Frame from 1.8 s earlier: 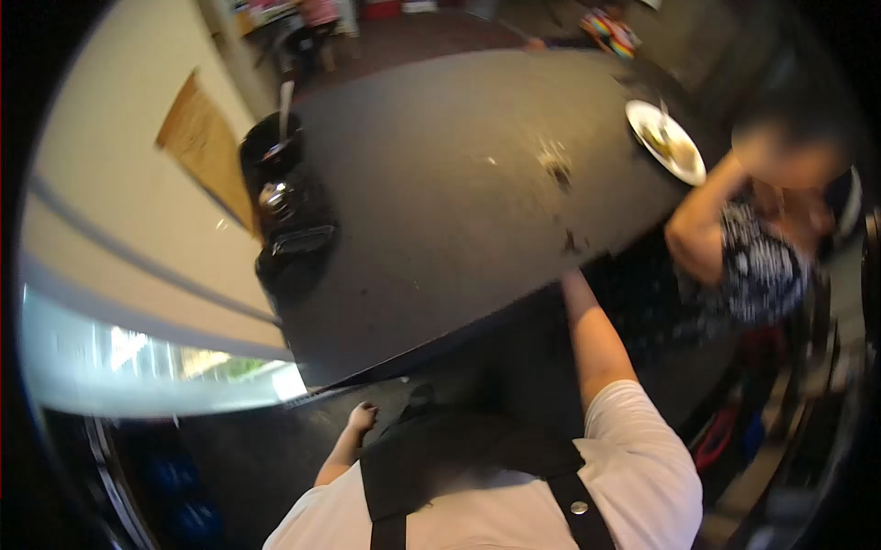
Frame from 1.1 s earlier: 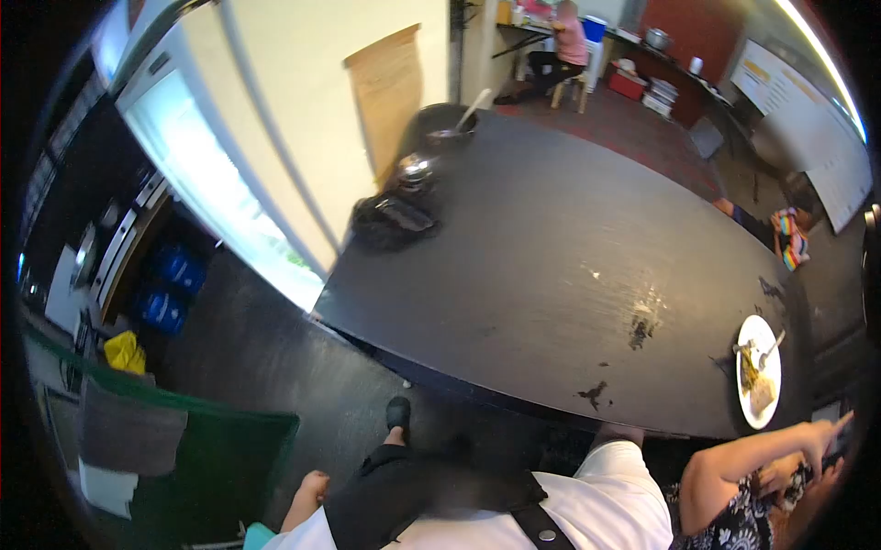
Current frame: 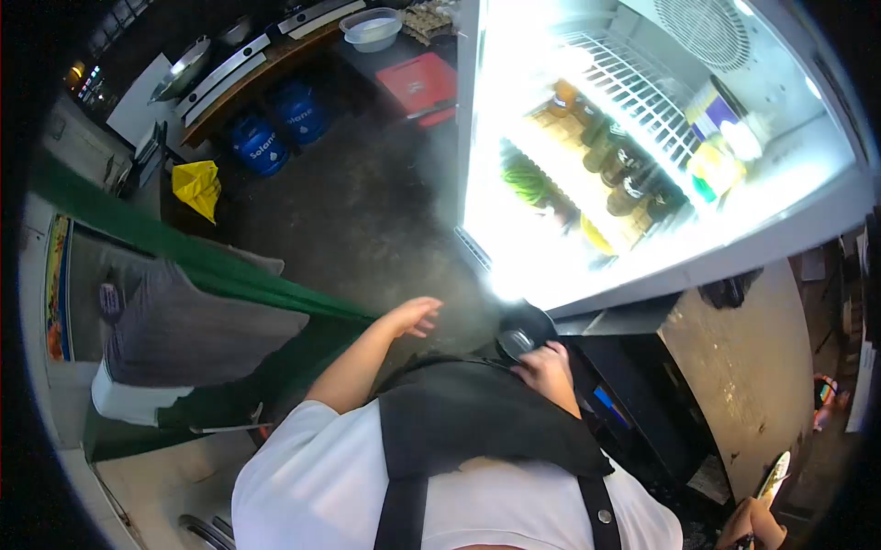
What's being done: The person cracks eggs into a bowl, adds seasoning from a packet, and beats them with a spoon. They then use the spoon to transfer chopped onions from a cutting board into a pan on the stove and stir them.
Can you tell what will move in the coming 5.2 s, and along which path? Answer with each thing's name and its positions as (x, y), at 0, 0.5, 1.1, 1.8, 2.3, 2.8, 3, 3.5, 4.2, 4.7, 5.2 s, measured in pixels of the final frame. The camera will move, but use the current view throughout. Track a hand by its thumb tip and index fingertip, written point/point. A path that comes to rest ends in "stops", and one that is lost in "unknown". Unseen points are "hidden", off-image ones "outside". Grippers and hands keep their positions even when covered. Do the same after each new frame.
small black bowl: (524, 333) (392, 149) (317, 114) (378, 57) (383, 50) stops
white egg: hidden hidden hidden (442, 9) (442, 9) (442, 9) (441, 9) outside (347, 15) stops
left hand: (437, 298)/(440, 302) (380, 160)/(387, 163) (312, 114)/(314, 121) (372, 53)/(370, 61) (347, 32)/(354, 36) (346, 29)/(350, 33) (341, 28)/(345, 32) (341, 7)/(343, 6) (351, 9)/(355, 12) (340, 11)/(348, 15) (342, 11)/(352, 14)
right hand: (518, 366)/(521, 358) (418, 161)/(407, 145) (361, 79)/(361, 80) (381, 57)/(383, 59) (390, 36)/(397, 36) (438, 9)/(445, 7) (437, 10)/(446, 5) outside (421, 11)/(426, 14) (419, 7)/(422, 6) (427, 16)/(431, 16)

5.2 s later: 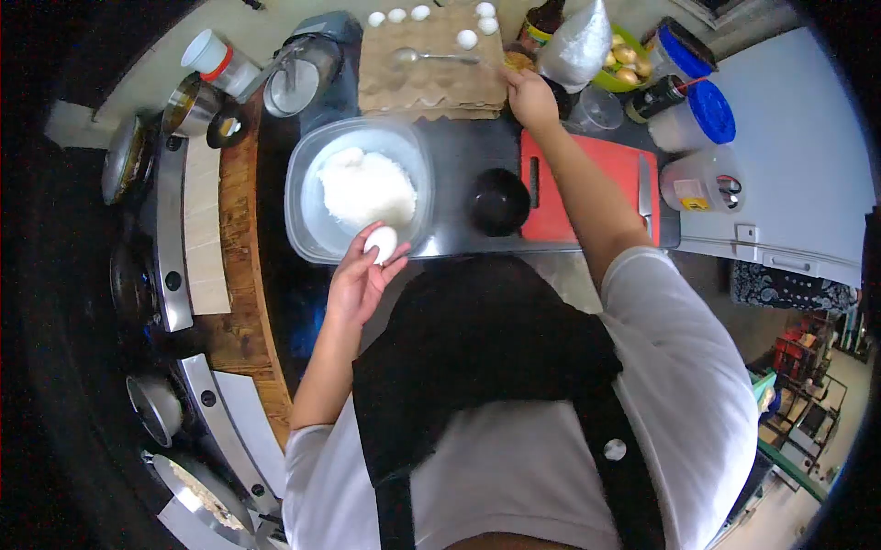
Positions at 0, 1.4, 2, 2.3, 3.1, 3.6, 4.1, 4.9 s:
white egg: (380, 245) (517, 210) (510, 200) (508, 200) (538, 180) (516, 195) (504, 201) (516, 196)
metal spoon: hidden (547, 191) (511, 175) (504, 179) (513, 157) (522, 166) (454, 83) (428, 81)
left hand: (374, 242)/(383, 219) (510, 212)/(514, 202) (510, 203)/(503, 188) (509, 204)/(505, 187) (523, 196)/(537, 168) (510, 205)/(508, 177) (502, 205)/(500, 185) (513, 207)/(520, 189)
right hand: (505, 84)/(498, 77) (567, 215)/(564, 201) (523, 210)/(522, 187) (521, 210)/(518, 184) (566, 193)/(555, 165) (526, 202)/(525, 182) (481, 88)/(470, 79) (578, 210)/(575, 187)

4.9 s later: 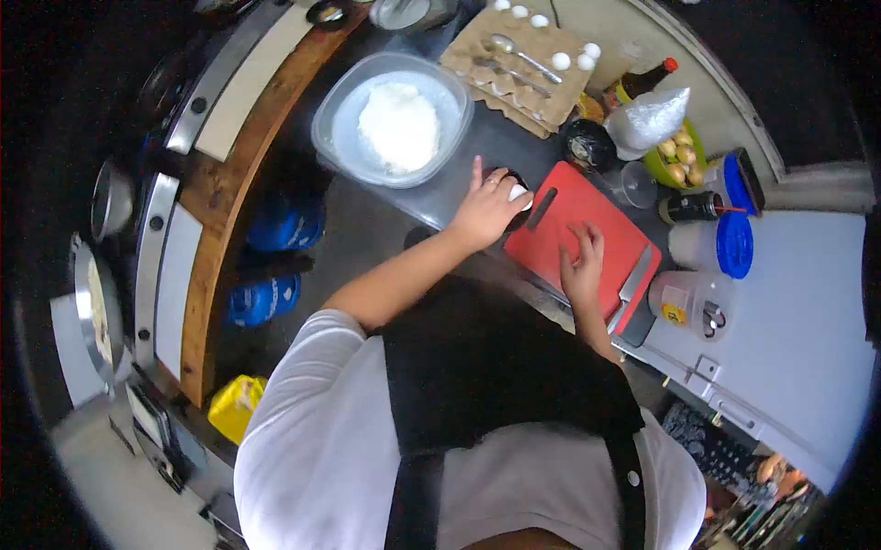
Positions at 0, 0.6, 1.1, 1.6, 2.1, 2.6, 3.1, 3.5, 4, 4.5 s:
white egg: (519, 197) (440, 236) (239, 406) hidden hidden hidden hidden hidden hidden hidden
white plastic cup: outside outside outside outside outside outside outside outside (430, 104) (529, 206)
left hand: (511, 203)/(526, 192) (430, 248)/(431, 232) (241, 411)/(233, 405) (265, 394)/(257, 387) (290, 295)/(274, 274) (301, 68)/(286, 45) outside outside (412, 143)/(399, 129) (503, 226)/(502, 214)
right hand: (566, 243)/(575, 221) (574, 284)/(572, 266) (385, 363)/(368, 352) (408, 401)/(393, 386) (459, 347)/(450, 329) (527, 209)/(524, 193) (464, 218)/(469, 203) (490, 231)/(496, 218) (573, 221)/(577, 215) (532, 215)/(533, 209)

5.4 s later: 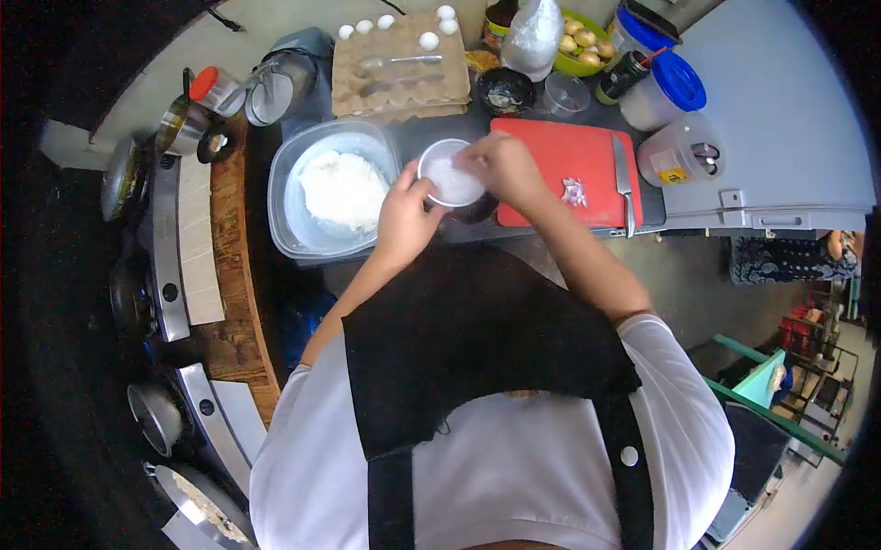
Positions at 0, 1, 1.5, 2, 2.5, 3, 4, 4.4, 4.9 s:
white plastic cup: (452, 173) (403, 163) (404, 161) (402, 161) (455, 161) (219, 173) (187, 75) stops
left hand: (444, 203)/(429, 191) (410, 195)/(391, 189) (409, 193)/(390, 188) (408, 193)/(389, 188) (459, 193)/(438, 184) (239, 192)/(220, 202) (190, 90)/(170, 88) (209, 261)/(199, 258) (299, 307)/(288, 303)
right hand: (465, 163)/(465, 158) (477, 155)/(485, 155) (478, 166)/(483, 163) (477, 178)/(479, 178) (469, 156)/(454, 149) (481, 184)/(467, 176) (483, 73)/(486, 72) (465, 56)/(463, 47) (494, 47)/(496, 48)

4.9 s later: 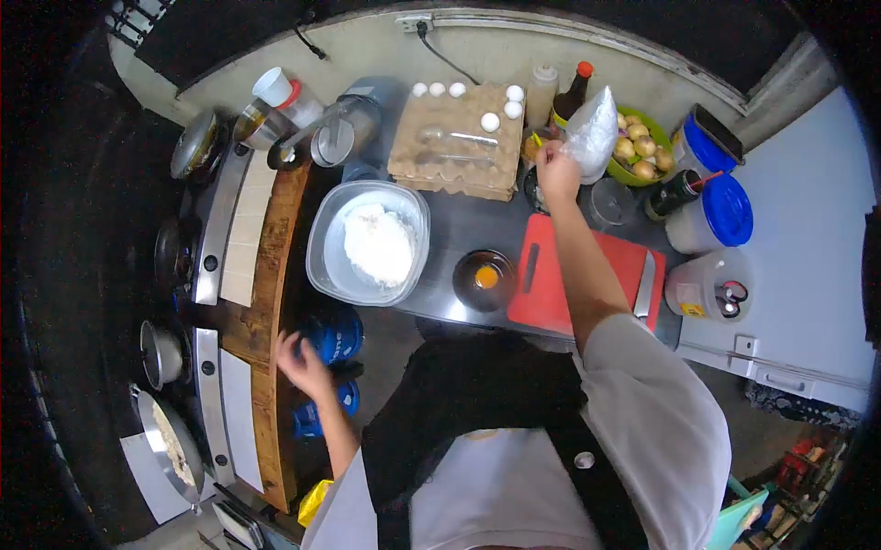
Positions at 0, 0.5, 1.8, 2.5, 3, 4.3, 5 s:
metal spoon: (447, 157) (447, 157) (447, 157) (447, 157) (447, 157) (447, 157) (498, 288)
yellow seasoning packet: (537, 143) (491, 274) (489, 271) (486, 275) (503, 260) (537, 147) (537, 147)
left hand: (306, 336)/(298, 330) (481, 263)/(484, 260) (402, 265)/(406, 252) (407, 271)/(410, 263) (408, 271)/(409, 264) (412, 309)/(417, 300) (472, 312)/(456, 252)
right hand: (542, 148)/(545, 150) (509, 265)/(504, 264) (510, 278)/(515, 273) (508, 277)/(514, 267) (517, 265)/(522, 256) (475, 159)/(478, 153) (515, 285)/(513, 279)

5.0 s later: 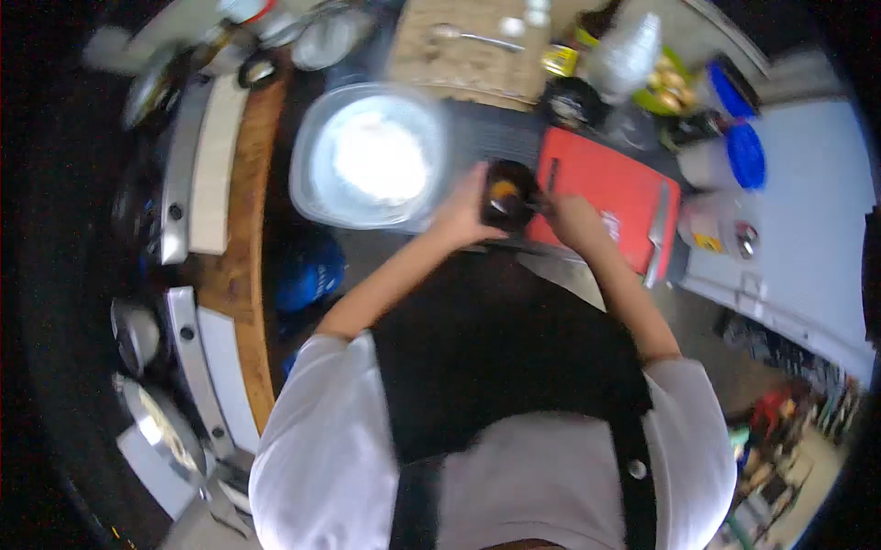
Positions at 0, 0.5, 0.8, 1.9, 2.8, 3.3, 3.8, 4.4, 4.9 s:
metal spoon: (529, 203) (521, 209) (522, 195) (524, 201) (532, 226) (530, 225) (542, 212) (531, 224) (536, 224)
left hand: (501, 230)/(483, 162) (510, 230)/(479, 155) (511, 229)/(484, 156) (490, 179)/(479, 181) (491, 181)/(484, 171) (498, 182)/(491, 172) stops
right hand: (550, 200)/(545, 194) (543, 212)/(530, 201) (538, 215)/(530, 203) (540, 224)/(531, 205) (563, 234)/(545, 218) stops

